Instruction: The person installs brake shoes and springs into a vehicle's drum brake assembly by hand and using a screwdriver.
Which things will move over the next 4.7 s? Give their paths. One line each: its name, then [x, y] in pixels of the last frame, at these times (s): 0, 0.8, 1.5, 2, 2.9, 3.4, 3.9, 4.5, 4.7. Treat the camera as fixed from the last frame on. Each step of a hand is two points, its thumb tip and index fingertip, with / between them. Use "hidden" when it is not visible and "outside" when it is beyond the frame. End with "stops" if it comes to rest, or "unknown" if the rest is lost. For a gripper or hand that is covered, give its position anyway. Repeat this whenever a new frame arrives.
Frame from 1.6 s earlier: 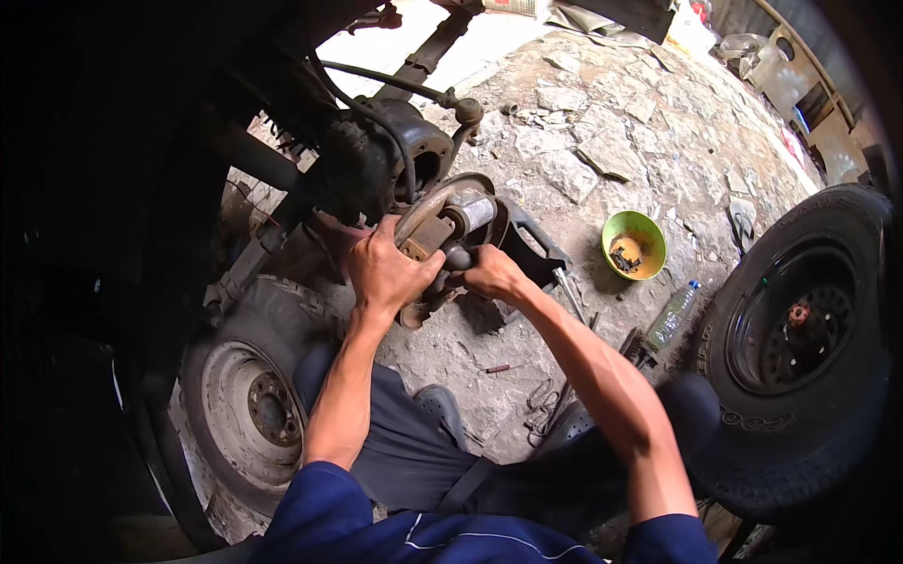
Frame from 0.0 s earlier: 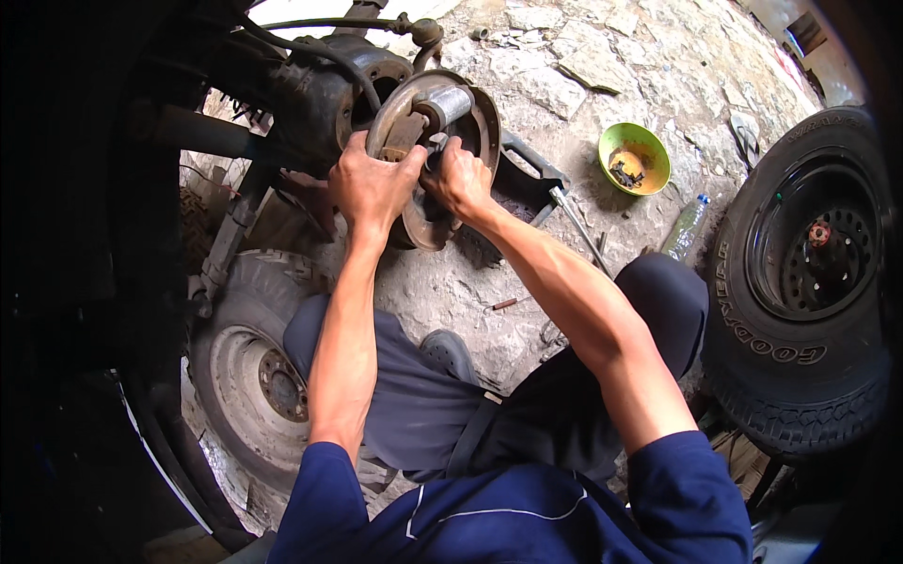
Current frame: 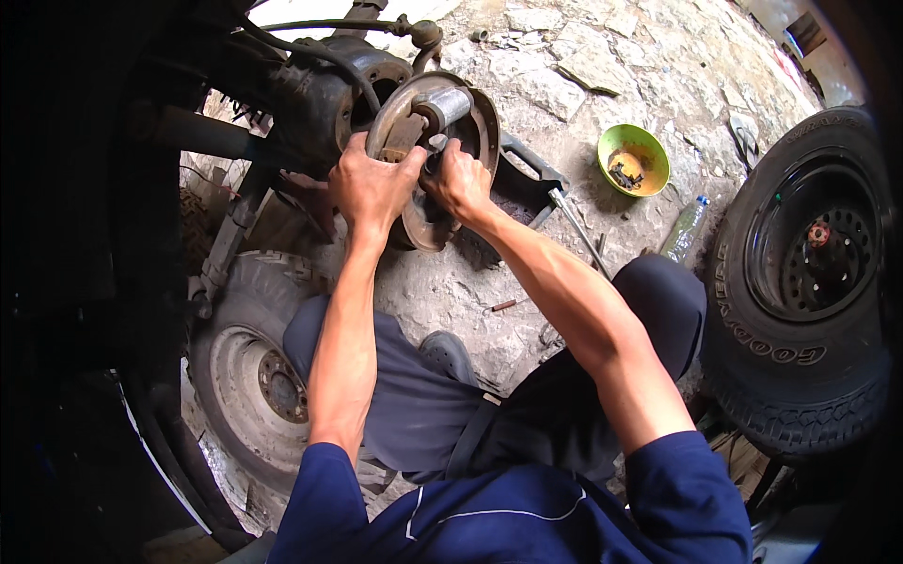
rusty drum brake backing plate with shoes and cylinder: [437, 155] [439, 154] [443, 154] [430, 156] [444, 156] [435, 153] [432, 157] [464, 149] [455, 152]
left hand: [413, 151]/[381, 141] [422, 148]/[388, 140] [416, 146]/[385, 139] [408, 153]/[373, 143] [405, 150]/[380, 143] [401, 156]/[378, 145] [411, 162]/[377, 142] [462, 210]/[426, 154] [468, 225]/[436, 158]
right hand: [430, 176]/[453, 157] [446, 164]/[447, 164] [440, 167]/[450, 159] [411, 154]/[423, 139] [622, 157]/[629, 163] [573, 123]/[580, 122] [467, 137]/[468, 133] [459, 136]/[442, 144] [450, 132]/[432, 141]

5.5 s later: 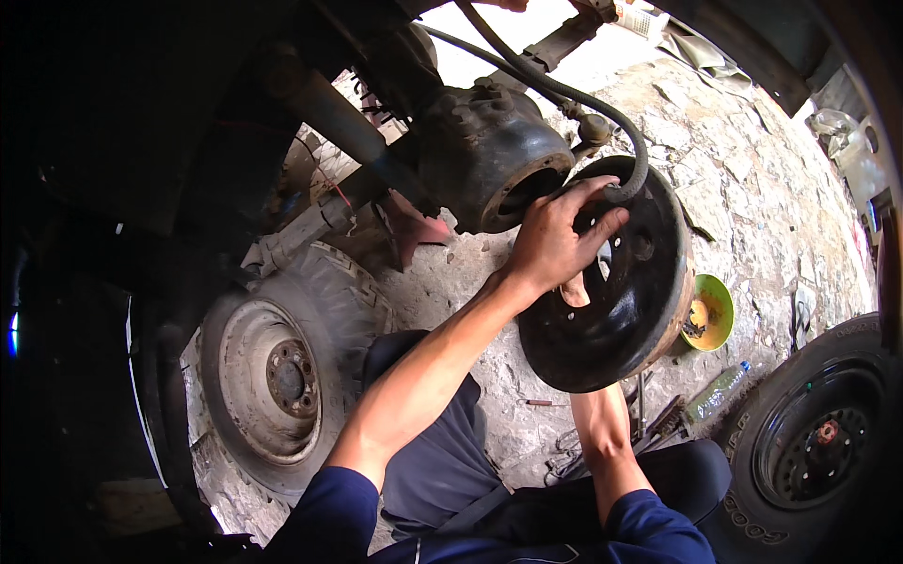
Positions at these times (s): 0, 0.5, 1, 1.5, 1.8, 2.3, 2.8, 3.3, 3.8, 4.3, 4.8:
rusty drum brake backing plate with shoes and cylinder: [610, 275] [627, 277] [630, 276] [577, 242] [573, 239] [599, 246] [598, 238] [593, 234] [522, 191] stops
left hand: [624, 220]/[613, 181] [622, 199]/[609, 174] [597, 257]/[614, 252] [455, 224]/[491, 215] [462, 228]/[494, 223] [567, 295]/[540, 300] [617, 318]/[580, 272] [602, 318]/[560, 251] [486, 247]/[428, 186] [482, 231]/[414, 172] [474, 235]/[407, 183]
right hand: [600, 238]/[576, 236] [620, 241]/[597, 240] [630, 250]/[607, 249] [635, 237]/[628, 242] [631, 234]/[629, 236] [608, 223]/[595, 214] [584, 215]/[575, 207] [585, 205]/[583, 198] [572, 183]/[593, 183] [559, 176]/[587, 178] [556, 177]/[585, 171]

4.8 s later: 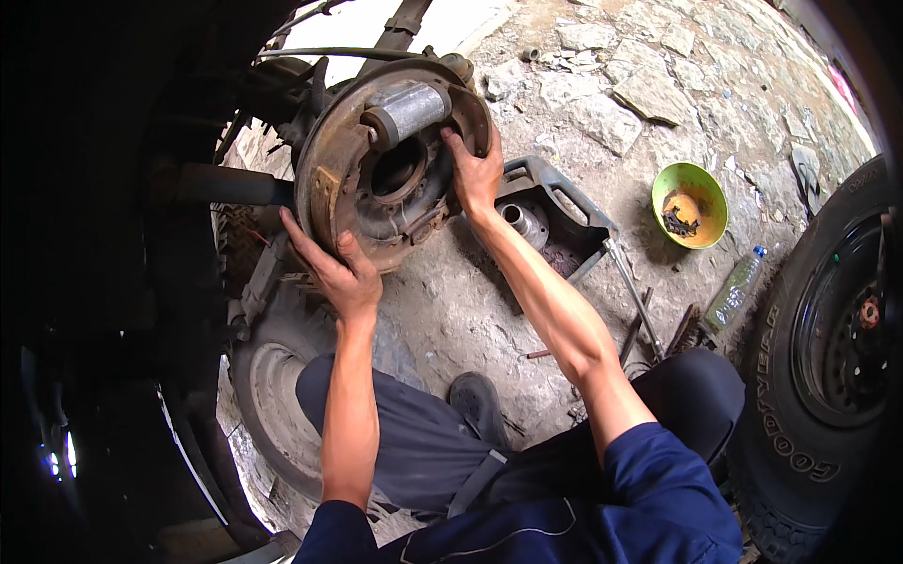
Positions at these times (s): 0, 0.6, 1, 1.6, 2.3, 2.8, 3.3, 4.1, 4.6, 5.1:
left hand: [347, 231]/[283, 212] [371, 212]/[299, 206] [369, 211]/[297, 205] [366, 217]/[284, 200] [361, 176]/[412, 169] [355, 187]/[409, 194] [355, 184]/[422, 192] [354, 208]/[433, 178] [350, 208]/[432, 173] [390, 242]/[323, 230]
right hand: [444, 133]/[482, 112] [448, 131]/[473, 123] [456, 134]/[485, 110] [454, 135]/[473, 109] [455, 136]/[477, 119] [452, 136]/[477, 118] [457, 132]/[484, 115] [449, 117]/[472, 84] stops

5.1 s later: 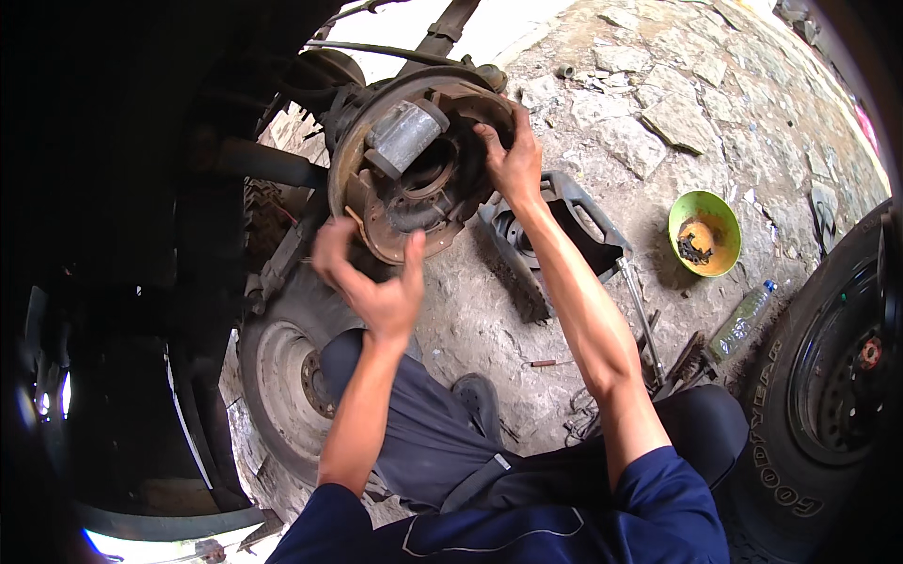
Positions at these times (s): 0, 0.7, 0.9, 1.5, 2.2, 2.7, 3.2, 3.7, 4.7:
small steel bolt: hidden hidden hidden hidden [700, 225] [678, 198] [409, 171] [408, 167] [409, 159]
left hand: [413, 234]/[351, 215] [376, 204]/[355, 208] [377, 202]/[351, 202] [372, 205]/[351, 206] [374, 202]/[352, 201] [366, 202]/[349, 205] [371, 196]/[353, 202] [374, 197]/[356, 207] [366, 197]/[351, 199]
right hand: [477, 126]/[503, 100] [514, 132]/[544, 100] [604, 172]/[614, 170] [696, 230]/[698, 226] [710, 210]/[702, 213] [668, 193]/[667, 190] [413, 180]/[420, 163] [409, 173]/[419, 159] [406, 166]/[415, 154]

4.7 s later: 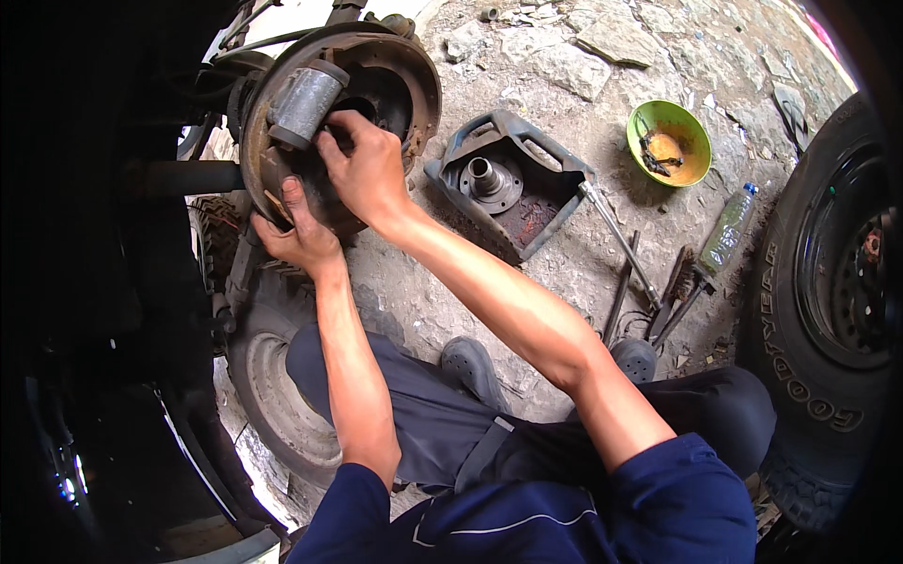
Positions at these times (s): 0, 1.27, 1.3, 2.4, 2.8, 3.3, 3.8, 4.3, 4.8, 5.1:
rusty drum brake backing plate with shoes and cylinder: [341, 128] [342, 130] [340, 131] [341, 127] [341, 128] [339, 129] [334, 137] [335, 141] [335, 148] [328, 151]
small steel bolt: [323, 127] [328, 144] [327, 145] [317, 136] [315, 143] [315, 143] hidden hidden hidden hidden
left hand: [288, 178]/[279, 187] [282, 182]/[272, 182] [282, 182]/[272, 182] [283, 178]/[276, 175] [284, 180]/[273, 176] [280, 187]/[271, 182] [278, 183]/[267, 178] [276, 185]/[267, 190] [282, 207]/[273, 207] [271, 201]/[267, 196]
right hand: [321, 135]/[329, 120] [328, 147]/[337, 138] [325, 148]/[334, 139] [316, 147]/[327, 134] [316, 155]/[323, 142] [319, 140]/[323, 144] [460, 67]/[461, 66] unknown

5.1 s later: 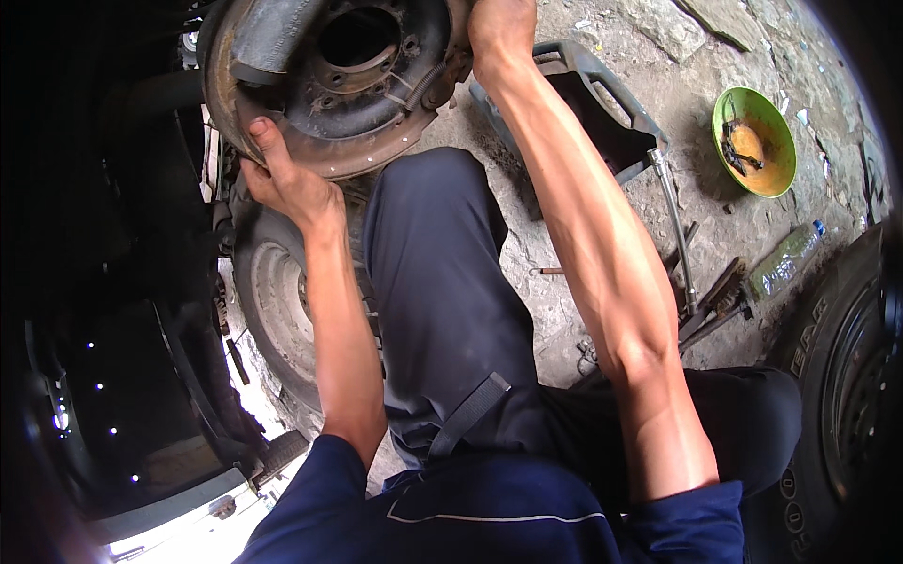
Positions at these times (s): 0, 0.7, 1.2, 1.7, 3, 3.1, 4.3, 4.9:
rusty drum brake backing plate with shoes and cylinder: [343, 56] [346, 48] [348, 46] [349, 37] [357, 31] stops
small steel bolt: hidden hidden hidden hidden [335, 55] [330, 53] [323, 40] hidden
left hand: [254, 120]/[263, 109] [261, 114]/[271, 107] [263, 111]/[266, 101] [261, 99]/[263, 87] [270, 104]/[277, 96] [272, 105]/[278, 95] [273, 103]/[293, 99] [268, 103]/[281, 85]
right hand: outside outside outside outside [334, 60]/[345, 40] [329, 62]/[340, 43] [315, 49]/[331, 40] [313, 67]/[335, 60]

